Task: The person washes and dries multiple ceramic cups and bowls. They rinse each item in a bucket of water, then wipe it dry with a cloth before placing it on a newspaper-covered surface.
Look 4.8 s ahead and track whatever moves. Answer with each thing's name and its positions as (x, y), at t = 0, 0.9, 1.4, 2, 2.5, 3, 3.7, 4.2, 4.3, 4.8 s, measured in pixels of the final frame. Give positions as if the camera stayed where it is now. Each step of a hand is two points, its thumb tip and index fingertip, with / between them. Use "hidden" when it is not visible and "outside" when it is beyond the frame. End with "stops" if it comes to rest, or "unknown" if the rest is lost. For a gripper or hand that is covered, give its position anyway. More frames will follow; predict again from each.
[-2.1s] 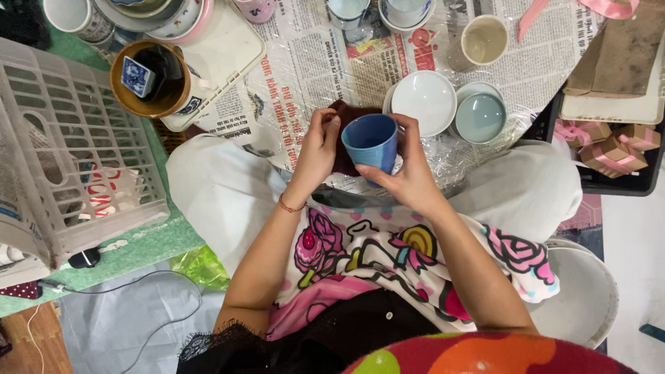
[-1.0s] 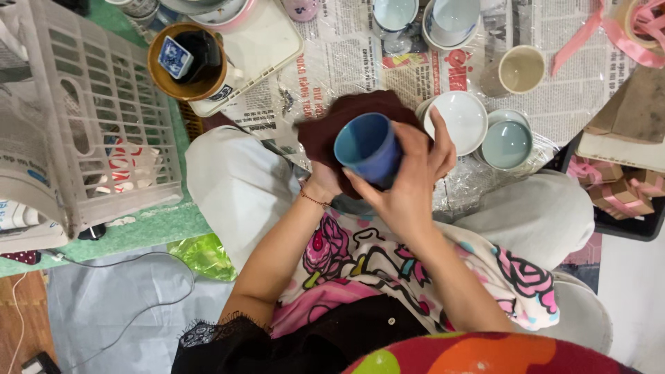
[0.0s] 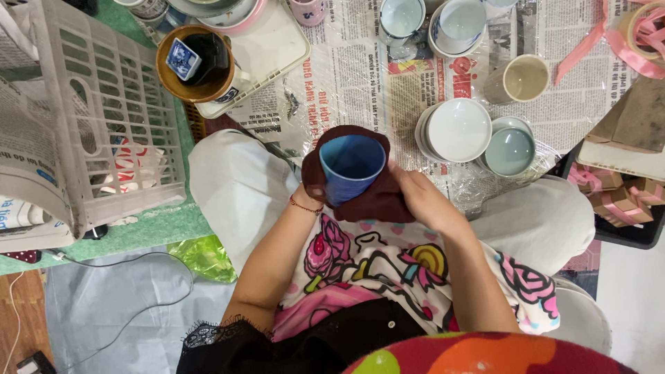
blue ceramic cup: (351, 166) (377, 163) (400, 161) (382, 140) (382, 187) (372, 200) (372, 176) (370, 183) (366, 179) hidden
maroon cloth: (372, 197) (390, 195) (363, 175) (373, 175) (344, 175) (406, 162) (362, 131) (312, 138) (304, 148) (375, 172)
left hand: (338, 156)/(370, 136) (388, 178)/(383, 144) (407, 188)/(383, 128) (361, 167)/(370, 148) (379, 205)/(393, 153) (369, 167)/(371, 144) (353, 146)/(356, 131) (330, 147)/(316, 151) (325, 166)/(321, 158) (351, 190)/(347, 184)
right hand: (396, 167)/(384, 184) (367, 180)/(426, 145) (431, 171)/(418, 143) (385, 185)/(428, 134) (418, 177)/(424, 128) (430, 195)/(441, 157) (344, 197)/(397, 141) (341, 191)/(385, 147) (338, 192)/(376, 147) (345, 192)/(363, 149)

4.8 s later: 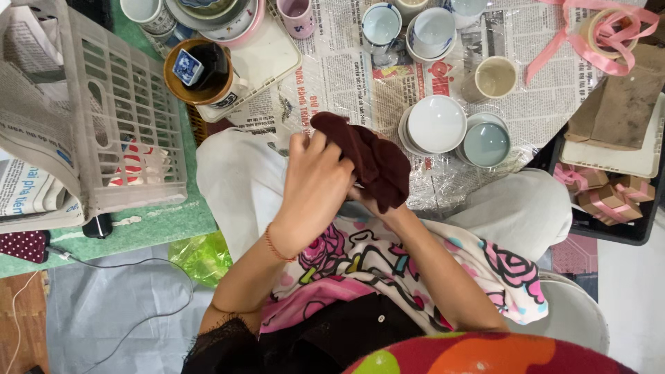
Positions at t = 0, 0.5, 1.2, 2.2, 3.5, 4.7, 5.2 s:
blue ceramic cup: hidden hidden (364, 157) (347, 174) (336, 163) (350, 171) (345, 171)
maroon cloth: (370, 159) (366, 165) (338, 161) (373, 191) (369, 168) (372, 153) (354, 146)
left hand: (347, 176)/(344, 171) (340, 168)/(327, 169) (339, 147)/(350, 134) (338, 163)/(344, 147) (317, 137)/(320, 127) (339, 145)/(340, 135) (329, 143)/(335, 133)
right hand: (341, 185)/(357, 142) (344, 179)/(388, 135) (364, 190)/(359, 162) (380, 184)/(364, 185) (357, 180)/(355, 182) (353, 181)/(376, 147) (353, 171)/(361, 149)

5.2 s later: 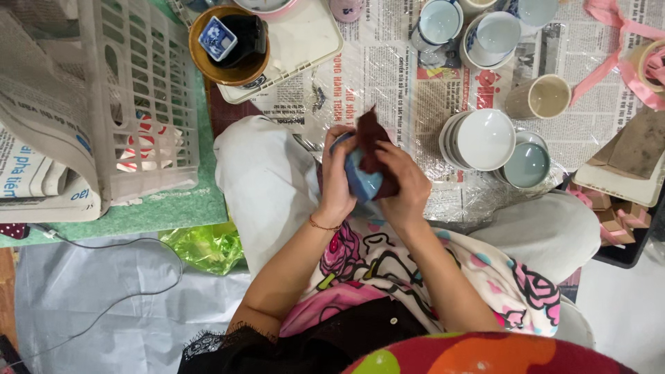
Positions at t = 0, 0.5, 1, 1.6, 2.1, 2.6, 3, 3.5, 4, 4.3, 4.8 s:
blue ceramic cup: (361, 171) (361, 160) (375, 163) (368, 160) (379, 151) (350, 134) (353, 145) (358, 128) (358, 157) (355, 158) (345, 151)
maroon cloth: (374, 148) (384, 145) (393, 145) (393, 143) (402, 139) (375, 169) (384, 154) (393, 143) (403, 148) (446, 174) (361, 191)
left hand: (346, 142)/(352, 132) (357, 137)/(363, 125) (370, 147)/(357, 118) (370, 161)/(356, 128) (393, 178)/(351, 123) (354, 156)/(362, 146) (359, 163)/(367, 144) (361, 156)/(346, 125) (336, 128)/(366, 133) (333, 127)/(362, 135) (326, 125)/(361, 133)
right hand: (370, 173)/(381, 152) (375, 176)/(383, 161) (381, 162)/(394, 142) (377, 162)/(406, 145) (388, 157)/(419, 148) (350, 188)/(380, 175) (358, 184)/(384, 155) (370, 151)/(398, 124) (388, 164)/(423, 123) (476, 197)/(465, 146) (366, 233)/(367, 162)

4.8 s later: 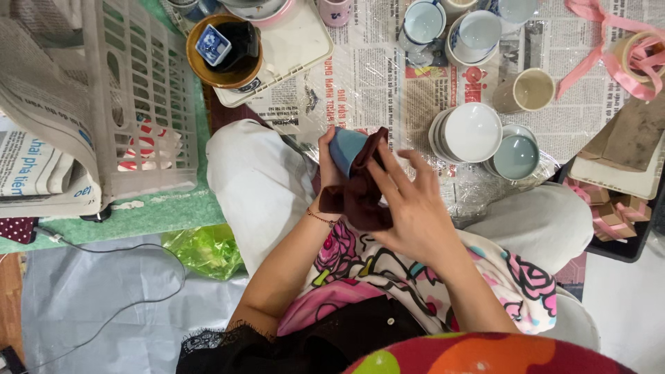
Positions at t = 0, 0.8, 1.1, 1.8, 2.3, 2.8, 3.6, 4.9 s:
blue ceramic cup: (347, 151) (358, 153) (362, 154) (386, 142) (393, 135) (397, 134) (343, 127) (360, 113)
maroon cloth: (363, 189) (338, 202) (359, 200) (371, 189) (380, 178) (383, 176) (424, 144) (388, 142)
left hand: (329, 124)/(364, 133) (334, 129)/(365, 137) (339, 130)/(362, 133) (364, 118)/(380, 124) (363, 114)/(377, 121) (370, 114)/(392, 120) (309, 101)/(340, 111) (312, 73)/(354, 81)
right hand: (367, 231)/(370, 161) (347, 192)/(356, 161) (366, 183)/(358, 152) (380, 181)/(373, 148) (393, 158)/(392, 147) (393, 161)/(391, 145) (447, 153)/(451, 127) (375, 132)/(370, 85)

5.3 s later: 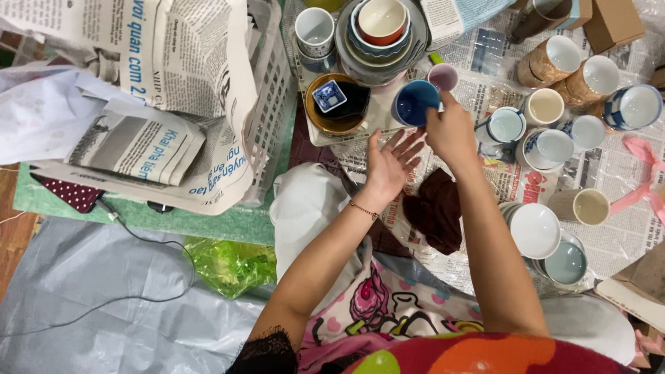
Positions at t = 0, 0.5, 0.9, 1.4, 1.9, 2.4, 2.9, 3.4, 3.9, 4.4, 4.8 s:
blue ceramic cup: (417, 103) (400, 97) (396, 95) (392, 90) (366, 99) stops
white cup with dark brown interior: (540, 17) (540, 17) (540, 17) (519, 13) (505, 10) (496, 8) (478, 22) (594, 268) outside outside outside
left hand: (378, 127)/(408, 126) (391, 125)/(400, 113) (382, 116)/(394, 107) (391, 122)/(397, 110) (420, 109)/(431, 78) (406, 97)/(433, 80) (411, 103)/(429, 90) (477, 224)/(488, 202) outside outside outside/(474, 373)
right hand: (428, 107)/(431, 95) (416, 99)/(424, 89) (412, 102)/(419, 89) (414, 106)/(429, 88) (456, 56)/(459, 48) (495, 40)/(486, 36) (476, 55)/(469, 57) (503, 277)/(502, 262) outside outside outside

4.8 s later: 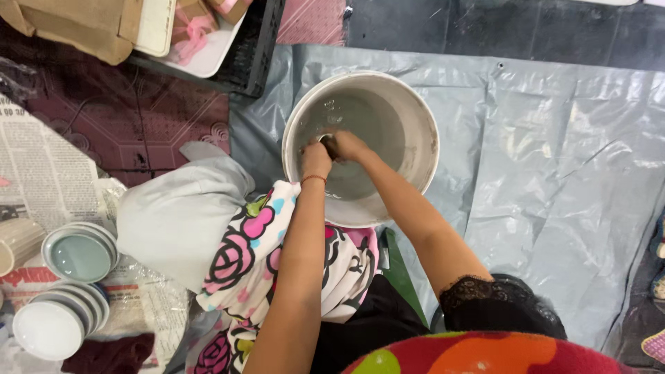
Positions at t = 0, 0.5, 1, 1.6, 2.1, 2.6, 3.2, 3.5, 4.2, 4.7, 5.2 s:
white cup with dark brown interior: (326, 145) (330, 143) (332, 141) (333, 138) (329, 139) (337, 140) (333, 136) (331, 134) (336, 139) (339, 144) (337, 137)
left hand: (330, 153)/(317, 142) (321, 150)/(322, 152) (322, 139)/(320, 135) (330, 147)/(328, 143) (319, 123)/(330, 127) (335, 126)/(330, 135) (328, 123)/(325, 135) (327, 124)/(324, 132) (326, 129)/(324, 137) (336, 140)/(332, 143) (331, 128)/(330, 134)
right hand: (328, 143)/(322, 136) (334, 146)/(333, 144) (339, 137)/(336, 128) (341, 130)/(333, 117) (340, 141)/(336, 126) (341, 165)/(337, 151) (323, 163)/(320, 156) (321, 165)/(319, 151) (337, 125)/(338, 137) (339, 129)/(344, 127) (344, 118)/(348, 113)

